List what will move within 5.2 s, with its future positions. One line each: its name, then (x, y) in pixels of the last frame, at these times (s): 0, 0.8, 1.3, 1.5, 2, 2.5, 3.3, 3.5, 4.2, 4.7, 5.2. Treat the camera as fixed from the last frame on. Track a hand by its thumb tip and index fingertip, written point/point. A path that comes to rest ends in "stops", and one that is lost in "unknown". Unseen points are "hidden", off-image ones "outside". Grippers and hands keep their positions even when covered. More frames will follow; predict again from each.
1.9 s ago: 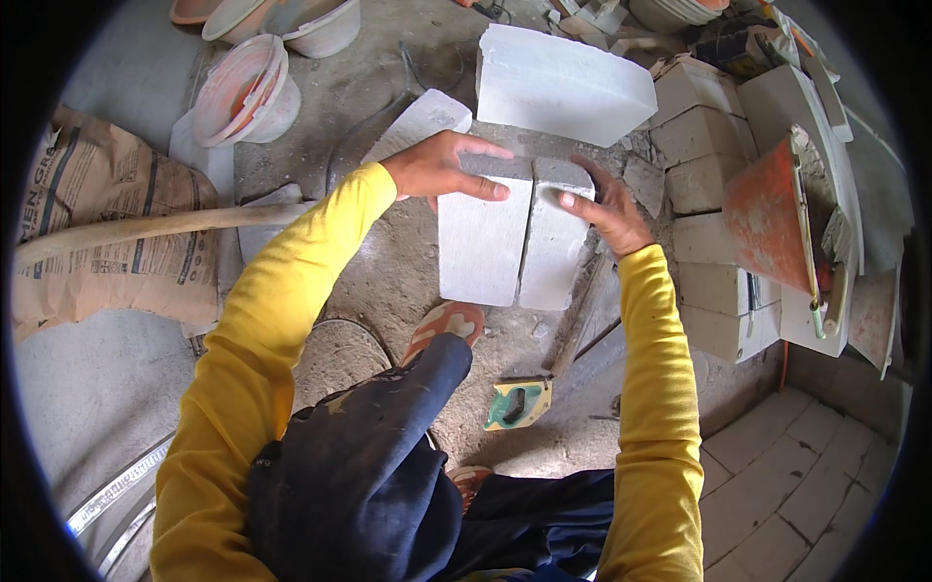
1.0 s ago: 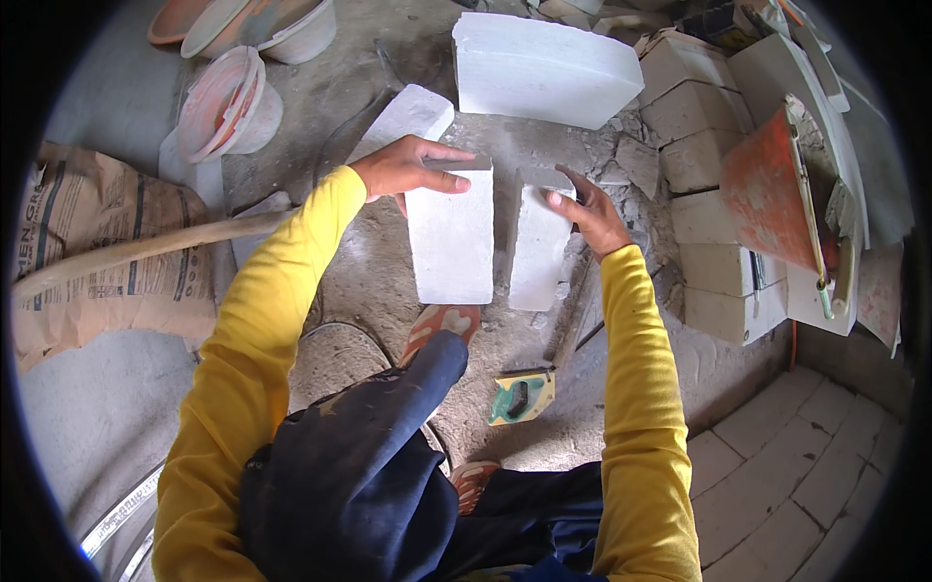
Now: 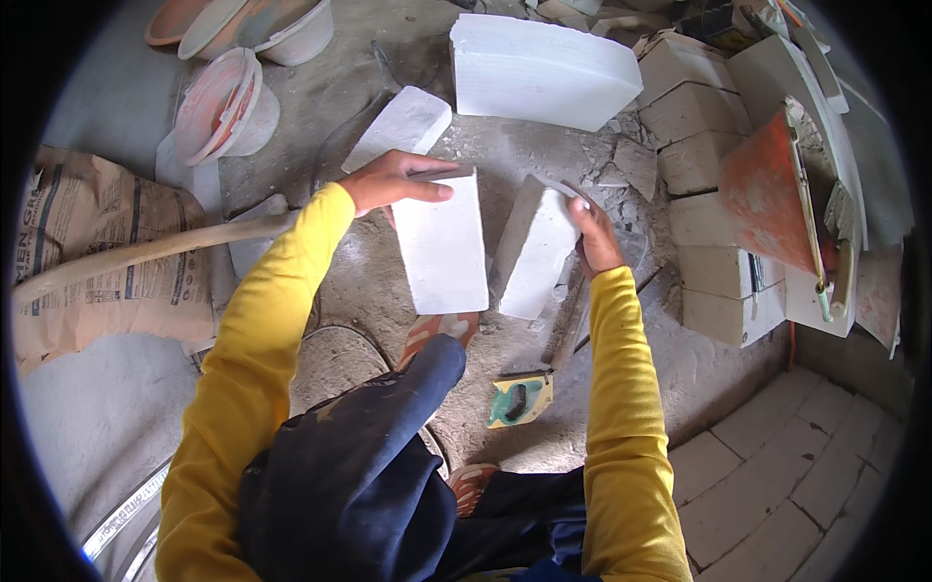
wide white concrete block: (443, 243) (430, 193) stops
narrow white concrete block: (534, 247) (536, 261) (503, 243) (499, 243) (516, 254) (512, 261) (510, 266) (511, 276) (513, 263) (524, 195) (515, 180)
wooden-handled hatchet: (568, 314) (595, 285) (606, 273) (617, 277) (631, 329) (602, 313) (637, 342) (597, 318) (621, 336) (605, 311) (583, 306)
left hand: (447, 197)/(454, 170) (497, 314)/(459, 210) (483, 283)/(484, 193) (482, 285)/(481, 198) (497, 293)/(506, 209) (501, 294)/(508, 208) (494, 314)/(501, 230) (496, 318)/(503, 235) (489, 312)/(498, 230) (546, 174)/(508, 127) (548, 121)/(485, 120)
right hand: (572, 200)/(565, 187) (620, 280)/(573, 235) (561, 305)/(587, 298) (573, 308)/(585, 312) (543, 343)/(559, 335) (541, 345)/(552, 345) (549, 359)/(560, 350) (537, 348)/(550, 347) (544, 349)/(552, 347) (567, 341)/(589, 333) (549, 343)/(574, 331)

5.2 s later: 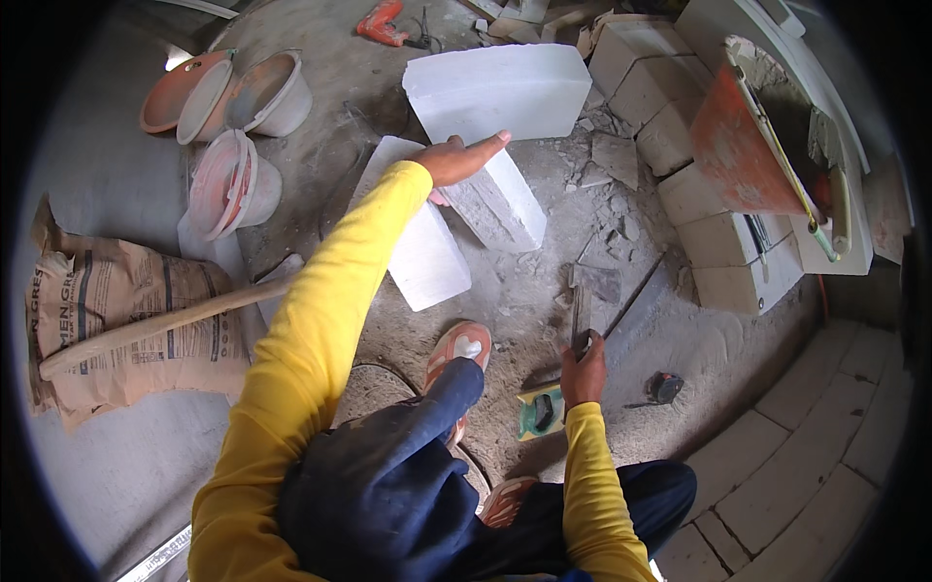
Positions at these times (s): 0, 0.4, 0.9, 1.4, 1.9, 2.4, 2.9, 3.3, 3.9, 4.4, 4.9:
narrow white concrete block: (495, 201) (515, 195) (515, 198) (514, 254) (507, 256) (517, 259) (504, 255) (504, 255) (513, 256) (503, 254) (519, 255)
wooden-handled hatchet: (581, 306) (588, 304) (595, 301) (581, 303) (567, 294) (596, 301) (552, 269) (554, 263) (554, 269) (573, 258) (560, 266)
left hand: (506, 138)/(458, 151) (525, 144)/(487, 121) (528, 201)/(497, 132) (486, 291)/(492, 198) (490, 292)/(487, 210) (495, 294)/(495, 210) (488, 299)/(483, 213) (491, 282)/(484, 203) (497, 294)/(492, 215) (488, 293)/(482, 211) (502, 295)/(497, 215)
right hand: (567, 349)/(590, 333) (574, 347)/(595, 331) (575, 336)/(595, 328) (565, 341)/(580, 332) (554, 334)/(569, 333) (557, 333)/(577, 327) (543, 310)/(561, 313) (548, 290)/(567, 293) (546, 299)/(563, 305) stops

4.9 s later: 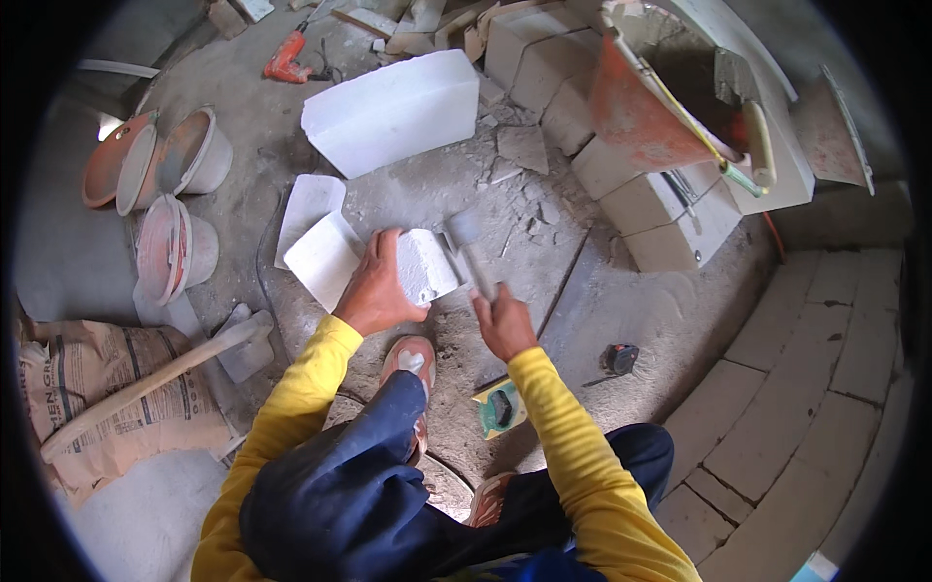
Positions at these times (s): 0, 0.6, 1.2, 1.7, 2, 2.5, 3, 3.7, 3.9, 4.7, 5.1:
wide white concrete block: (323, 258) (323, 258) (323, 258) (323, 258) (323, 258) (323, 258) (323, 258) (323, 258) (323, 258) (323, 258) (330, 279)
narrow white concrete block: (430, 265) (414, 268) (412, 268) (412, 256) (415, 267) (415, 270) (412, 270) (416, 267) (414, 271) (446, 312) (472, 329)
wooden-handled hatchet: (475, 265) (487, 260) (469, 274) (503, 243) (465, 252) (511, 250) (451, 263) (472, 293) (490, 282) (522, 289) (522, 289)
left hand: (423, 306)/(400, 232) (414, 308)/(389, 236) (410, 298)/(384, 221) (410, 300)/(386, 222) (413, 307)/(389, 232) (413, 312)/(389, 238) (415, 311)/(391, 238) (415, 307)/(391, 229) (406, 301)/(378, 227) (457, 357)/(403, 292) (330, 292)/(315, 290)
right hand: (472, 295)/(492, 300) (476, 289)/(492, 300) (466, 309)/(488, 315) (480, 305)/(493, 310) (459, 295)/(484, 297) (479, 289)/(493, 297) (454, 297)/(476, 303) (467, 328)/(486, 329) (477, 313)/(496, 315) (504, 315)/(469, 318) (502, 331)/(519, 311)

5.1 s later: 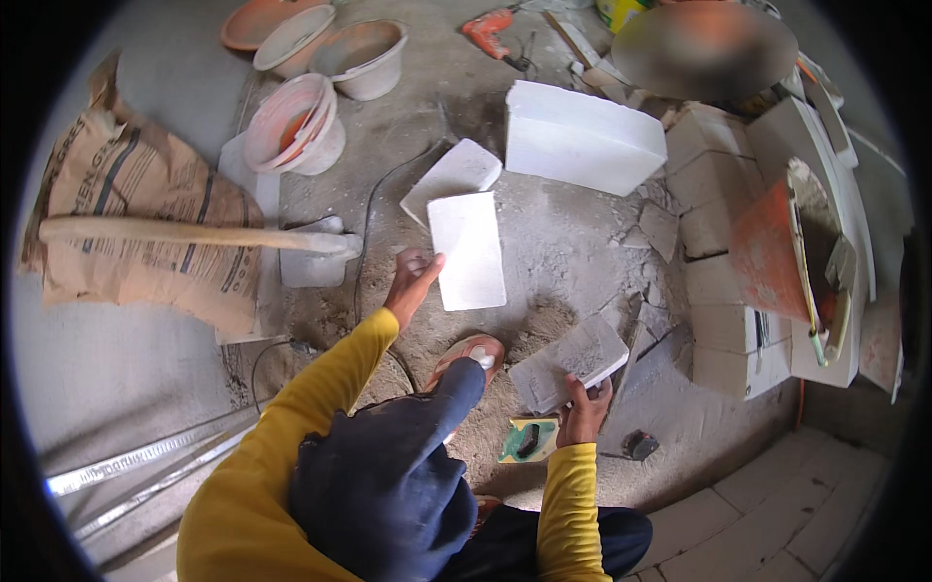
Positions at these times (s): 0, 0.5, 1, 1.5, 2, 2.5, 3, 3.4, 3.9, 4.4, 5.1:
wide white concrete block: (467, 250) (498, 273) (520, 279) (519, 285) (517, 285) (518, 286) (517, 286) (508, 282) (516, 286) stops
narrow white concrete block: (569, 364) (581, 349) (570, 297) stops
black tape measure: (641, 445) (641, 445) (641, 445) (641, 445) (641, 445) (641, 445) (641, 445) (647, 441) (655, 435) (553, 372) (608, 341)
left hand: (447, 259)/(424, 248) (494, 278)/(491, 271) (515, 281)/(509, 271) (512, 288)/(506, 270) (515, 289)/(507, 263) (516, 290)/(507, 263) (518, 289)/(511, 264) (498, 278)/(493, 269) (514, 324)/(519, 309) (536, 381)/(524, 377) (470, 253)/(468, 262)
right hand: (577, 377)/(594, 367) (577, 359)/(606, 347) (553, 301)/(591, 294) (560, 304)/(578, 294) (562, 304)/(577, 294) (564, 304)/(577, 295) (563, 303)/(577, 295) (639, 395)/(642, 400) (654, 424)/(666, 427) (538, 378)/(547, 361) (596, 349)/(600, 330)

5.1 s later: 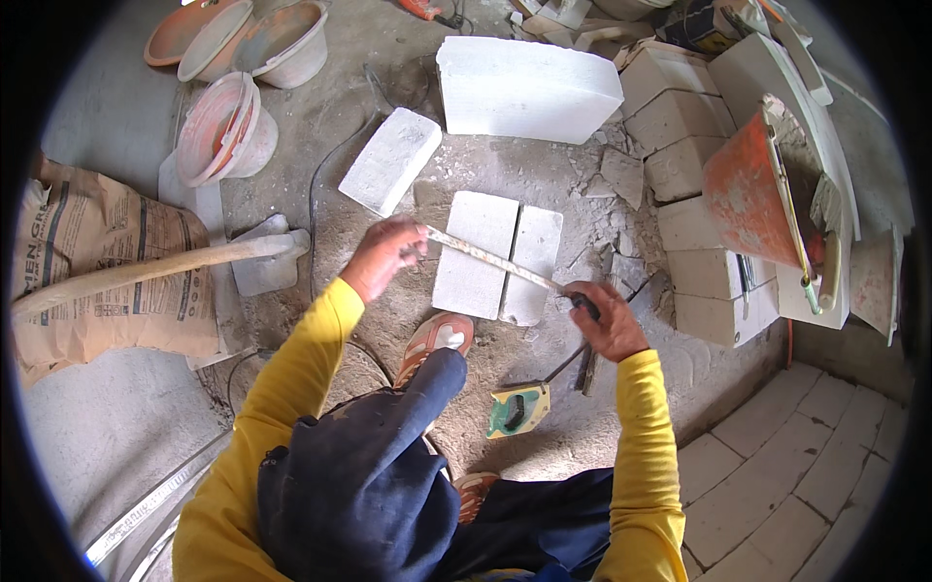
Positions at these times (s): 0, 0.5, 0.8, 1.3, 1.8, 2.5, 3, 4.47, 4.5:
black tape measure: (584, 304) (610, 275) (614, 274) (608, 269) (609, 265) (609, 265) (605, 267) stops
left hand: (422, 229)/(422, 238) (467, 182)/(464, 191) (474, 208)/(470, 196) (472, 228)/(467, 195) (463, 206)/(465, 194) (468, 216)/(465, 193) (443, 166)/(470, 194) stops
right hand: (573, 312)/(574, 291) (601, 283)/(602, 268) (603, 281)/(604, 267) (595, 277)/(595, 262) (595, 274)/(595, 258) (595, 274)/(596, 257) (597, 278)/(597, 258) stops

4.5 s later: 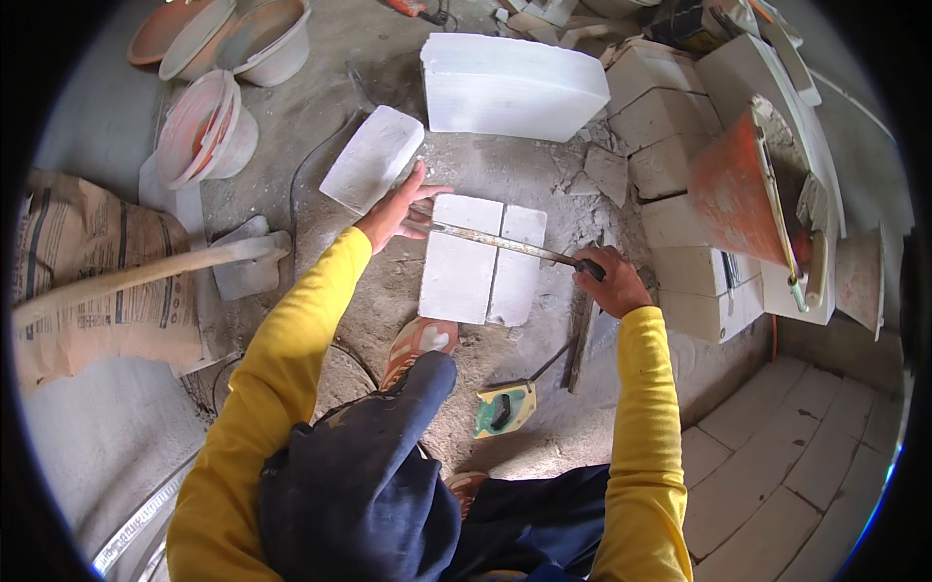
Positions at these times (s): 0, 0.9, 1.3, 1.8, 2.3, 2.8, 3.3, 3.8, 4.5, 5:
wide white concrete block: (460, 259) (460, 259) (460, 259) (460, 259) (459, 255) (458, 270) (431, 222) (439, 242) (435, 238) (441, 246)
wooden-handled hatchet: (582, 327) (582, 327) (582, 327) (582, 327) (582, 327) (582, 327) (589, 306) (600, 319) (522, 300) (476, 293)
black tape measure: (590, 268) (598, 266) (597, 273) (643, 362) (623, 402) stops
left hand: (420, 163)/(450, 193) (418, 158)/(444, 185) (414, 155)/(440, 185) (417, 158)/(428, 178) (473, 194)/(456, 184) (455, 238)/(456, 194) (404, 225)/(399, 155) (405, 269)/(409, 180) (401, 265)/(407, 182) (408, 273)/(418, 190)
right hand: (579, 279)/(580, 259) (575, 274)/(577, 255) (569, 279)/(572, 260) (621, 347)/(642, 340) (522, 370)/(532, 368) (468, 407)/(486, 385) (565, 349)/(589, 343) (562, 351)/(573, 350) (485, 339)/(491, 339) (460, 330)/(475, 333)

